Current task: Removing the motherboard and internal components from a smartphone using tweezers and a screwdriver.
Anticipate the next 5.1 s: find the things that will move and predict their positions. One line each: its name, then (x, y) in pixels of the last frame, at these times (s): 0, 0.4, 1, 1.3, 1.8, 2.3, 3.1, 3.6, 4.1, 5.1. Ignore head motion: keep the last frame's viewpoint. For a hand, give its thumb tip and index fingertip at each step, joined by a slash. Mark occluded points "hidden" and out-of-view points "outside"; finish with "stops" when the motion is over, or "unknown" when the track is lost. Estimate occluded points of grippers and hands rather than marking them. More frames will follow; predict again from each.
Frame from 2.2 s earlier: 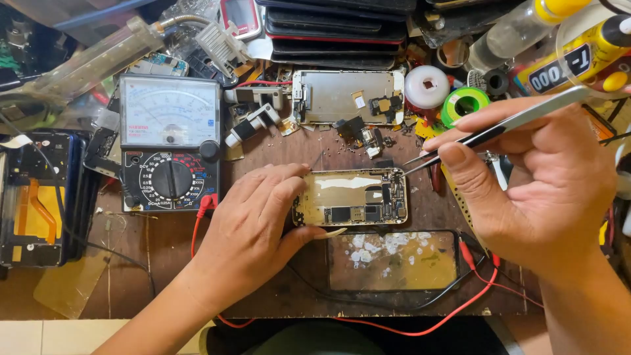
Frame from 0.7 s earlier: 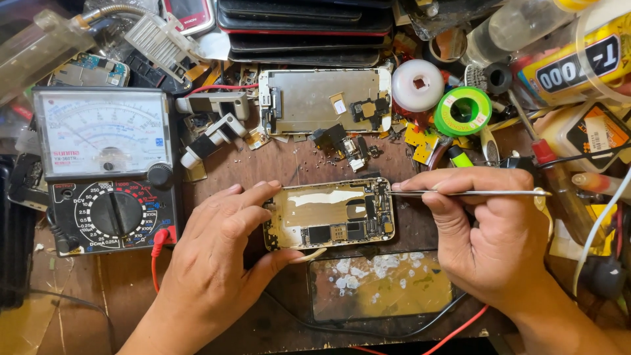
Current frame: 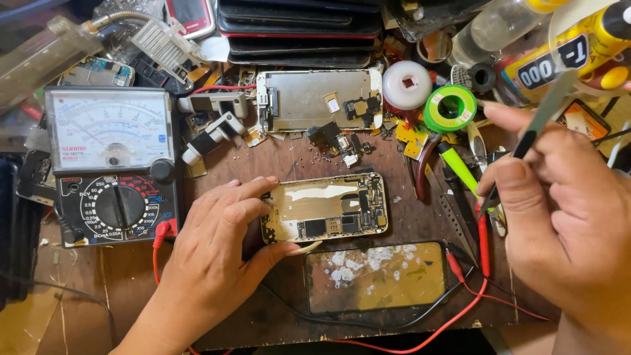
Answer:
metal tweezers: (527, 140) (421, 211) stops
green precision screwdriver: (456, 166) (456, 166) (458, 166) (460, 172) (476, 165) (444, 170) (441, 166) (428, 180) (420, 171) (423, 166)
left hand: (293, 247)/(264, 213) (294, 247)/(264, 214) (305, 258)/(274, 208) (314, 268)/(278, 211) (319, 255)/(296, 193) (318, 253)/(295, 194) (319, 254)/(294, 194) (318, 252)/(291, 200) stops
right hand: (502, 156)/(494, 110) (432, 227)/(428, 166) (467, 180)/(455, 154) (456, 182)/(459, 150) (481, 171)/(549, 136) (447, 170)/(514, 168) (439, 168)/(492, 153) (419, 192)/(492, 179) (423, 165)/(477, 154) (407, 201)/(461, 150)

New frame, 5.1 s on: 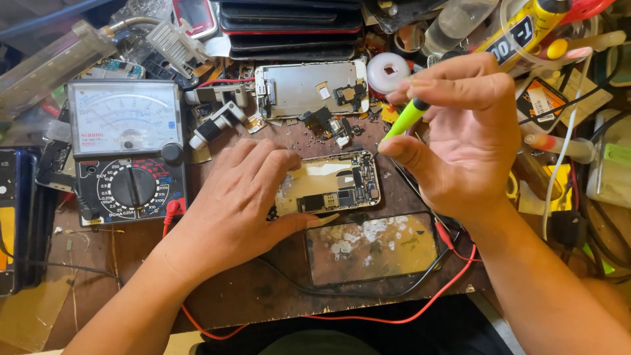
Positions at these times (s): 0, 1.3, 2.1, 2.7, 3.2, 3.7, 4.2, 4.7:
green precision screwdriver: (402, 122) (391, 125) (393, 124) (387, 125) (388, 119) (413, 111) (400, 116) (374, 131)
right hand: (390, 149)/(429, 97) (381, 145)/(411, 98) (380, 136)/(409, 98) (372, 150)/(401, 96) (378, 134)/(400, 88) (394, 123)/(440, 73) (395, 115)/(465, 87) (359, 136)/(421, 107)

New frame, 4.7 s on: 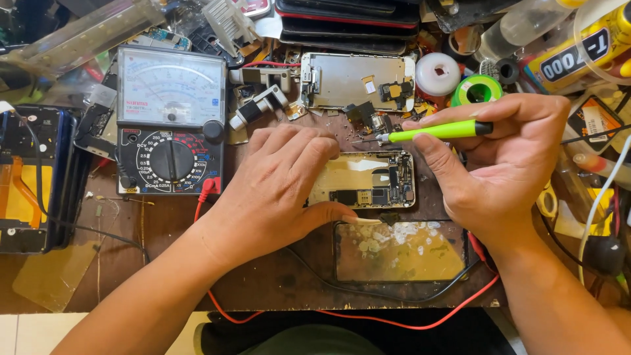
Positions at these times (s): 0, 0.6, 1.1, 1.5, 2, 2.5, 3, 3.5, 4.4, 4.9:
green precision screwdriver: (431, 132) (429, 130) (432, 130) (474, 126) (487, 136) (478, 137) (474, 139) (471, 142) (468, 139) (476, 138)
left hand: (359, 217)/(331, 156) (361, 227)/(340, 164) (361, 229)/(340, 170) (362, 221)/(336, 160) (356, 213)/(337, 163) (356, 212)/(338, 164) stops
right hand: (413, 136)/(489, 112) (415, 133)/(484, 111) (416, 132)/(488, 110) (458, 121)/(550, 102) (465, 138)/(555, 112) (456, 140)/(525, 114) (453, 146)/(532, 119) (446, 144)/(525, 129) (455, 139)/(530, 123) (452, 133)/(542, 128)

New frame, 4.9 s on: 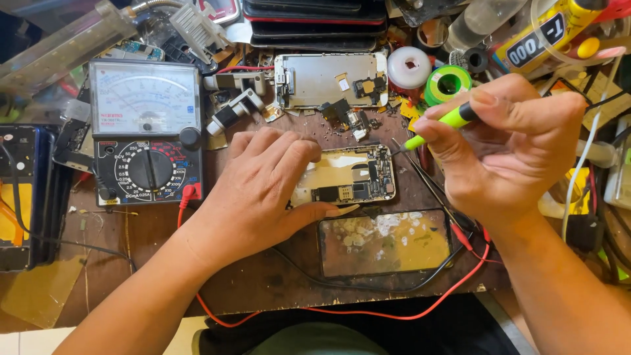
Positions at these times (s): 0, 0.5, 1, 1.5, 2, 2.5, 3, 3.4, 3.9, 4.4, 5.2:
green precision screwdriver: (439, 125) (431, 130) (427, 150) (409, 147) (400, 154) (421, 145) (414, 145) (408, 144) (406, 143) (407, 139) (417, 146)
opened smartphone chassis with motherboard: (340, 176) (338, 177) (331, 177) (327, 172) (326, 172) (329, 172) (333, 173) stops
left hand: (336, 208)/(311, 164) (336, 213)/(309, 168) (333, 213)/(312, 160) (329, 212)/(321, 148) (326, 212)/(318, 146) (329, 211)/(323, 147) (331, 208)/(325, 149) (334, 206)/(328, 151) stops
right hand: (418, 123)/(496, 111) (427, 122)/(487, 115) (409, 151)/(430, 146) (406, 137)/(465, 147) (449, 151)/(443, 168) (402, 164)/(430, 134) (427, 144)/(414, 140) (433, 149)/(395, 132) (420, 149)/(395, 128) (428, 145)/(421, 130) (426, 157)/(404, 127)

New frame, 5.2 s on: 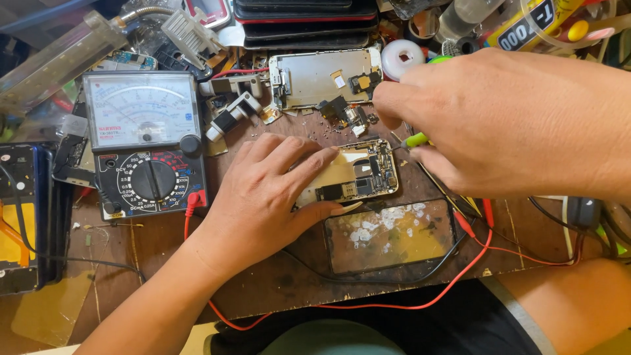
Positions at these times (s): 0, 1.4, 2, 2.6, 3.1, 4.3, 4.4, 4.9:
green precision screwdriver: (419, 139) (439, 149) (400, 143) (403, 145) (406, 147) (419, 106) stops
left hand: (344, 204)/(333, 153) (340, 208)/(326, 156) (338, 196)/(298, 153) (349, 213)/(317, 160) (359, 217)/(326, 163) (351, 212)/(328, 163) (350, 207)/(327, 163) (350, 204)/(328, 164)
right hand: (428, 149)/(405, 121) (426, 156)/(423, 141) (389, 139)/(381, 133) (390, 142)/(384, 138) (390, 144)/(383, 140) (468, 143)/(438, 133) (471, 144)/(442, 131) (447, 156)/(442, 141)

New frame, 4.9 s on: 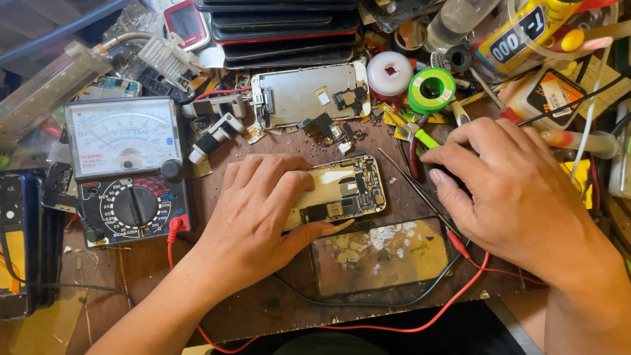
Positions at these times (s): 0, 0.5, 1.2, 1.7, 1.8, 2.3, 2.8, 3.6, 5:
green precision screwdriver: (424, 137) (424, 137) (424, 137) (424, 137) (424, 137) (424, 137) (424, 137) (427, 143) (458, 172)
left hand: (333, 226)/(308, 185) (330, 225)/(306, 191) (332, 224)/(306, 190) (329, 225)/(305, 192) (329, 226)/(305, 191) (326, 230)/(298, 192) (325, 232)/(303, 189) (330, 241)/(304, 201) (332, 244)/(306, 198)
right hand: (436, 172)/(430, 156) (427, 168)/(430, 155) (380, 223)/(386, 143) (372, 219)/(373, 157) (371, 221)/(375, 160) (378, 232)/(394, 164) (379, 223)/(391, 163) (436, 147)/(450, 130) (443, 182)/(456, 160)

